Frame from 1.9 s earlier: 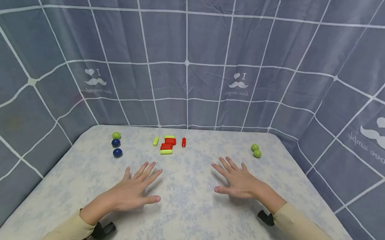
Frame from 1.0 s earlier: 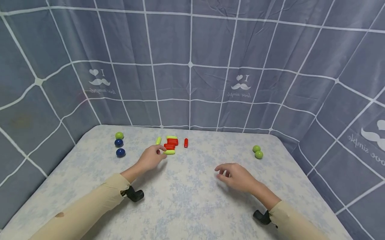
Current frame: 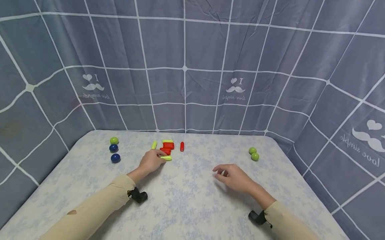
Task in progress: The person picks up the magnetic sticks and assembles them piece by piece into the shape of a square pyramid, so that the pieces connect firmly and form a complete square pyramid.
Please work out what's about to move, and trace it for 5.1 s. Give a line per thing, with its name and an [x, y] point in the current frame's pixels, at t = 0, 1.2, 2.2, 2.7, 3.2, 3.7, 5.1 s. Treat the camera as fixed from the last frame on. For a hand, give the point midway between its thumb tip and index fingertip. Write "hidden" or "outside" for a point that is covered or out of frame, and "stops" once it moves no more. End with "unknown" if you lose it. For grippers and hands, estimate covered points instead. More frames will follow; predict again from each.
yellow-green magnetic stick: [166, 158] [174, 169] [177, 172] stops
green magnetic ball: [255, 157] [255, 157] [255, 157] [254, 157] [254, 156] [250, 159] [214, 166]
left hand: [164, 159] [172, 171] [175, 174] stops
right hand: [212, 175] [244, 152] [256, 154] [255, 155] [253, 156] [251, 158] [213, 165]

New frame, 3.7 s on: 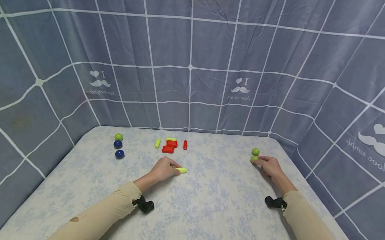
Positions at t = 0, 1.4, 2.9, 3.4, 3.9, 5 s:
yellow-green magnetic stick: [181, 171] [182, 170] [188, 167] stops
green magnetic ball: [254, 159] [217, 165] [197, 167] stops
left hand: [179, 172] [180, 171] [186, 168] [186, 169] [184, 165] [154, 159]
right hand: [254, 159] [215, 164] [194, 167] stops

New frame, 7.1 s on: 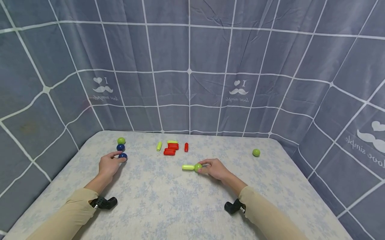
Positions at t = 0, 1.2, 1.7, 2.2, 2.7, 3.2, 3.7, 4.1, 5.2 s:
dark blue magnetic ball: [123, 157] [145, 160] [161, 165] [171, 165] [179, 167] [179, 168] [181, 173] [189, 177] [195, 180]
left hand: [120, 156] [142, 158] [159, 163] [170, 164] [178, 166] [178, 167] [181, 173] [188, 179] [178, 168]

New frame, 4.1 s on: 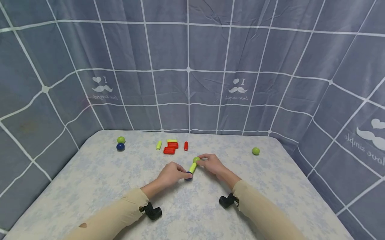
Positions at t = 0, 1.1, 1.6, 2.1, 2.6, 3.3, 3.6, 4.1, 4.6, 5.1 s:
red magnetic stick: [169, 153] [169, 153] [169, 153] [169, 152] [171, 155] [178, 158] [182, 160] [186, 162] stops
left hand: [188, 177] [177, 166] [169, 152] [167, 152] [168, 156] [175, 160] [180, 162] [183, 164] [181, 162] [172, 161]

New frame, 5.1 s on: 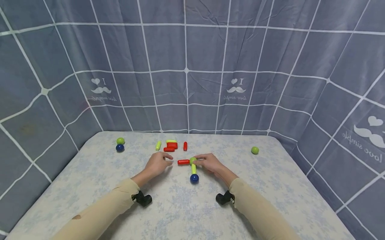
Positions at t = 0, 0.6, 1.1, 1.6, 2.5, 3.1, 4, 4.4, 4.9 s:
dark blue magnetic ball: [120, 148] [120, 148] [120, 148] [120, 147] [121, 148] [128, 150] [153, 157] [163, 162] [172, 164]
left hand: [171, 161] [149, 152] [129, 146] [117, 144] [117, 147] [125, 149] [151, 155] [162, 160] [171, 164]

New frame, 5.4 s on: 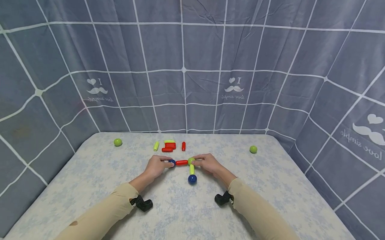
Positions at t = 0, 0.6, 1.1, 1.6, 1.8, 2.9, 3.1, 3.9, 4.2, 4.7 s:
green magnetic ball: [191, 161] [191, 162] [191, 162] [191, 161] [191, 161] [191, 161] [191, 161] [196, 167] [198, 172] [198, 176]
dark blue magnetic ball: [192, 179] [192, 179] [192, 179] [192, 179] [192, 179] [192, 180] [192, 179] [181, 180] [178, 177] [177, 174]
red magnetic stick: [182, 163] [182, 163] [182, 163] [182, 163] [182, 163] [182, 163] [182, 162] [188, 162] [194, 164] [197, 166]
dark blue magnetic ball: [172, 163] [172, 163] [172, 163] [172, 162] [172, 162] [172, 162] [172, 162] [180, 157] [190, 157] [196, 159]
left hand: [171, 162] [171, 161] [171, 161] [169, 163] [171, 165] [190, 181] [190, 181] [181, 181] [179, 178] [177, 174]
right hand: [189, 161] [189, 161] [189, 162] [189, 162] [189, 161] [189, 161] [189, 161] [193, 166] [197, 172] [198, 171]

